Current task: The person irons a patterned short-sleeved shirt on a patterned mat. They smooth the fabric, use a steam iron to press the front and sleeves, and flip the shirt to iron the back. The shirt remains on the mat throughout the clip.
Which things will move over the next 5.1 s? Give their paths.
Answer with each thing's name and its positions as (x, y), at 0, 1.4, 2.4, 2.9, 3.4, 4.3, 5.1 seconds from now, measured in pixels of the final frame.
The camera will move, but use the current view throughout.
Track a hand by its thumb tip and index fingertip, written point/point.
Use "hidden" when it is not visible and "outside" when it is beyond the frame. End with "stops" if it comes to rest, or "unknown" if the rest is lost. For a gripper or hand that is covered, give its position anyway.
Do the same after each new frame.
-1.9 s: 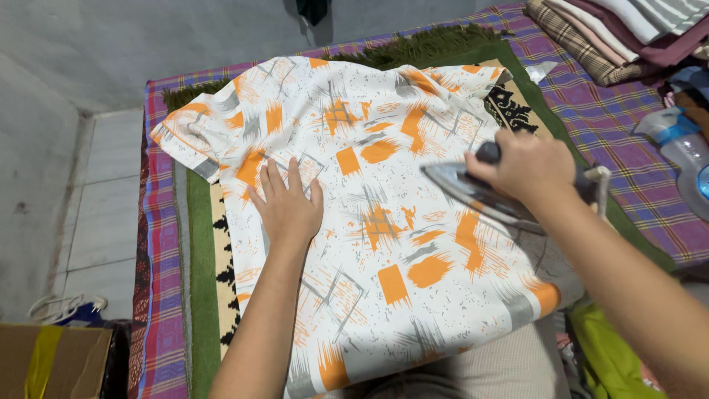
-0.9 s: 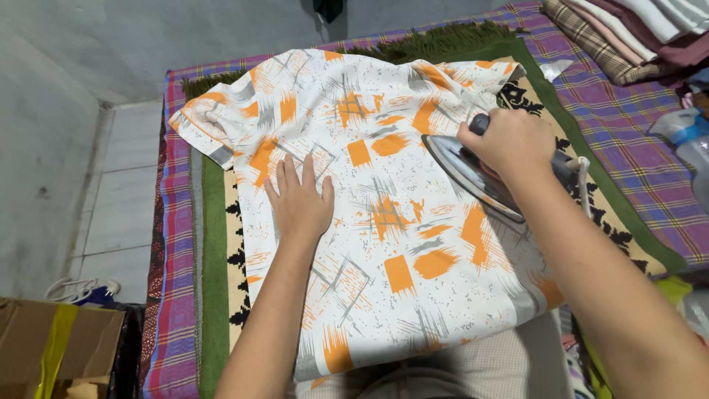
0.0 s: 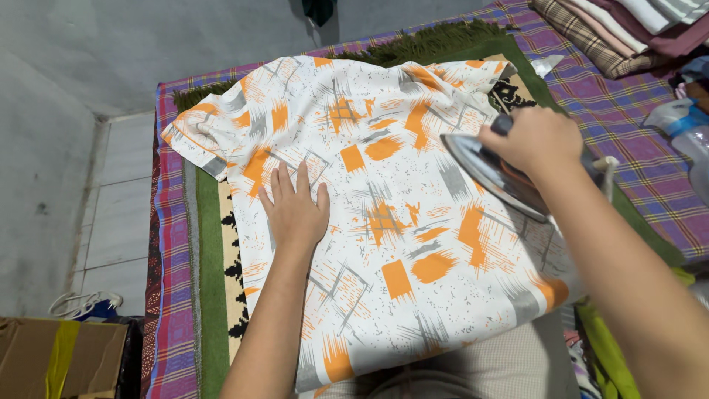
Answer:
grey clothes iron: (518, 172) (424, 210) (367, 244) (339, 219) (315, 226) (293, 197) (320, 210)
left hand: (322, 187)/(300, 164) (322, 190)/(300, 167) (278, 204)/(261, 180) (251, 197)/(231, 175) (213, 181)/(217, 175) (223, 184)/(215, 174) (242, 187)/(223, 167)
right hand: (481, 133)/(515, 135) (379, 178)/(411, 178) (321, 235)/(355, 226) (285, 195)/(322, 191) (263, 210)/(298, 202) (244, 171)/(273, 166) (266, 190)/(296, 182)

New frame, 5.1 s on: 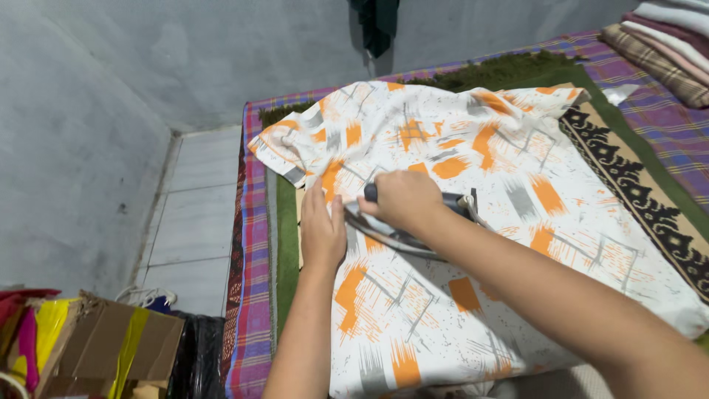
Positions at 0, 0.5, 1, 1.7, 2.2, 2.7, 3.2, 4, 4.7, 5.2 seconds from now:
grey clothes iron: (408, 223) (448, 240) (482, 248) (489, 226) (519, 208) (584, 219) (697, 213) outside stops
white shirt with orange and grey pattern: (443, 233) (443, 233) (443, 233) (443, 233) (443, 233) (443, 233) (443, 233) (445, 243) (437, 275) (444, 267)
left hand: (337, 197)/(318, 178) (351, 209)/(334, 192) (341, 215)/(332, 198) (389, 207)/(361, 185) (394, 206)/(364, 184) (393, 205)/(367, 181) (364, 239)/(341, 214) (323, 329)/(308, 304) outside outside/(305, 394)
right hand: (358, 200)/(385, 195) (405, 219)/(438, 213) (444, 240)/(471, 229) (452, 209)/(482, 203) (482, 170)/(516, 171) (550, 179)/(586, 185) (675, 162)/outside (641, 273)/(660, 282) (675, 394)/(662, 385) (703, 344)/(705, 336)

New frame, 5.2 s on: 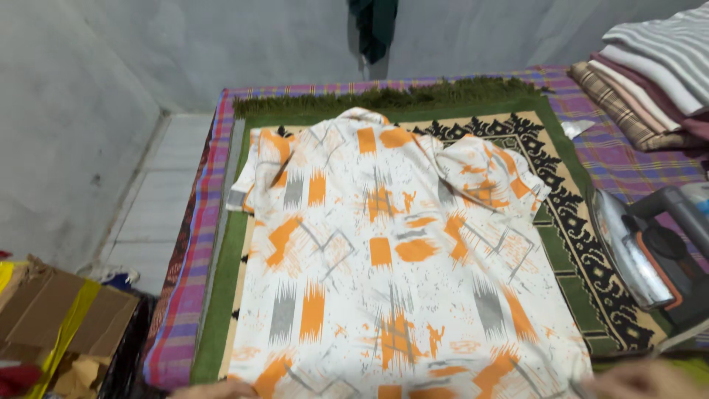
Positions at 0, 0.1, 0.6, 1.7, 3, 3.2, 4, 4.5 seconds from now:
white shirt with orange and grey pattern: (393, 266) (394, 258) (399, 225) (390, 229) (389, 238) (389, 238) (393, 253) (384, 248)
left hand: (241, 395)/(244, 379) (249, 346)/(249, 325) (266, 157)/(268, 137) (325, 112)/(317, 121) (301, 211)/(279, 177) (274, 270)/(248, 236) (251, 356)/(251, 339) (241, 276)/(212, 255)
right hand: (608, 354)/(613, 347) (574, 295)/(574, 286) (519, 162)/(531, 147) (483, 135)/(499, 137) (462, 218)/(465, 187) (513, 243)/(530, 212) (557, 313)/(538, 304) (510, 188)/(471, 192)

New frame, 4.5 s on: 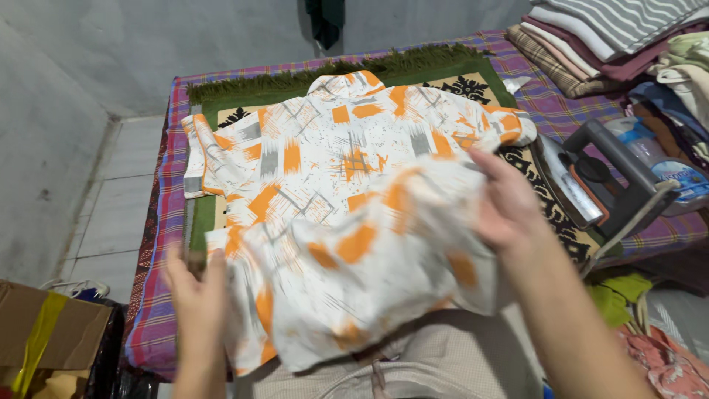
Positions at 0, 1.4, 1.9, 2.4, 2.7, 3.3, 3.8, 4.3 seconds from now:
white shirt with orange and grey pattern: (360, 222) (335, 177) (349, 189) (369, 238) (372, 234) (380, 235) (373, 225) (379, 213)
left hand: (221, 255)/(189, 238) (282, 183)/(283, 173) (361, 224)/(361, 202) (337, 309)/(323, 280) (240, 318)/(218, 317) (243, 374)/(224, 368) (347, 197)/(330, 169) (351, 195)/(338, 165)
right hand: (471, 154)/(436, 160) (363, 255)/(378, 215) (358, 275)/(362, 250) (531, 277)/(536, 269) (546, 287)/(537, 284) (560, 313)/(565, 309) (491, 137)/(505, 123) (442, 155)/(454, 130)

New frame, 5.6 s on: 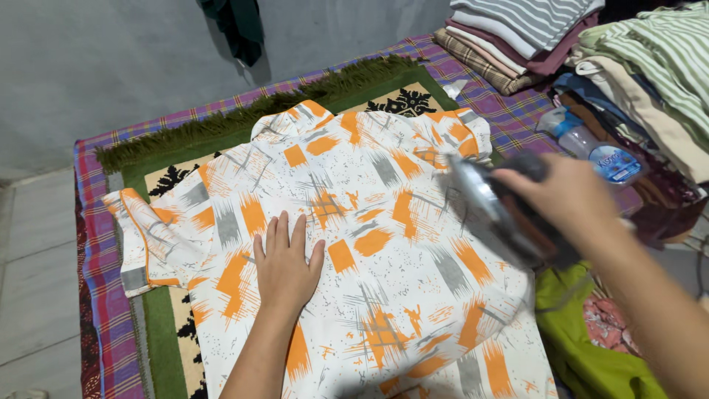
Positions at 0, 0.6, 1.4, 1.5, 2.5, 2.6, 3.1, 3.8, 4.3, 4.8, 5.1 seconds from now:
grey clothes iron: (518, 211) (427, 179) (418, 188) (431, 215) (422, 237) (414, 231) (405, 223) (381, 207) (413, 244) (414, 233) (440, 206)
right hand: (496, 179)/(526, 172) (396, 153)/(432, 150) (389, 164)/(428, 163) (398, 193)/(433, 186) (387, 221)/(424, 210) (380, 214)/(417, 205) (370, 208)/(409, 200) (346, 188)/(385, 181) (376, 225)/(415, 214) (383, 218)/(422, 205) (408, 182)/(447, 179)

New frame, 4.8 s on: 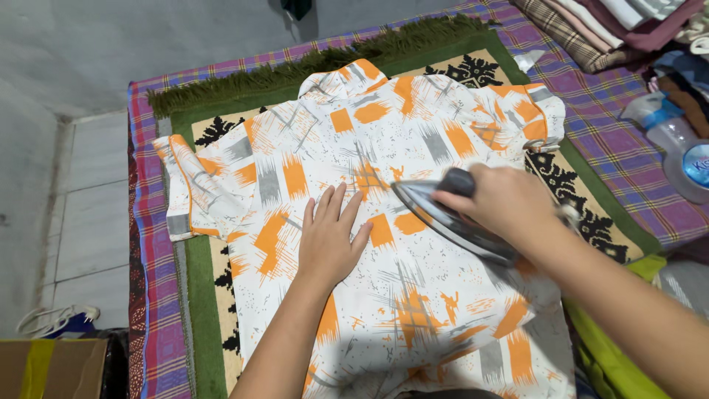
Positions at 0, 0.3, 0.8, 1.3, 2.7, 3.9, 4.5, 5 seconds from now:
grey clothes iron: (465, 217) (498, 192) (472, 235) (404, 188) (347, 195) (314, 225) (316, 254) (336, 219)
left hand: (370, 224)/(359, 192) (368, 223)/(359, 192) (366, 226)/(352, 194) (349, 217)/(327, 190) (277, 209)/(271, 186) (235, 212)/(237, 207) (232, 210)/(235, 205) (237, 213)/(237, 209)
right hand: (437, 197)/(481, 188) (468, 161)/(513, 163) (438, 222)/(478, 212) (371, 161)/(414, 158) (304, 179)/(345, 165) (265, 229)/(305, 207) (279, 270)/(315, 237) (300, 224)/(332, 197)

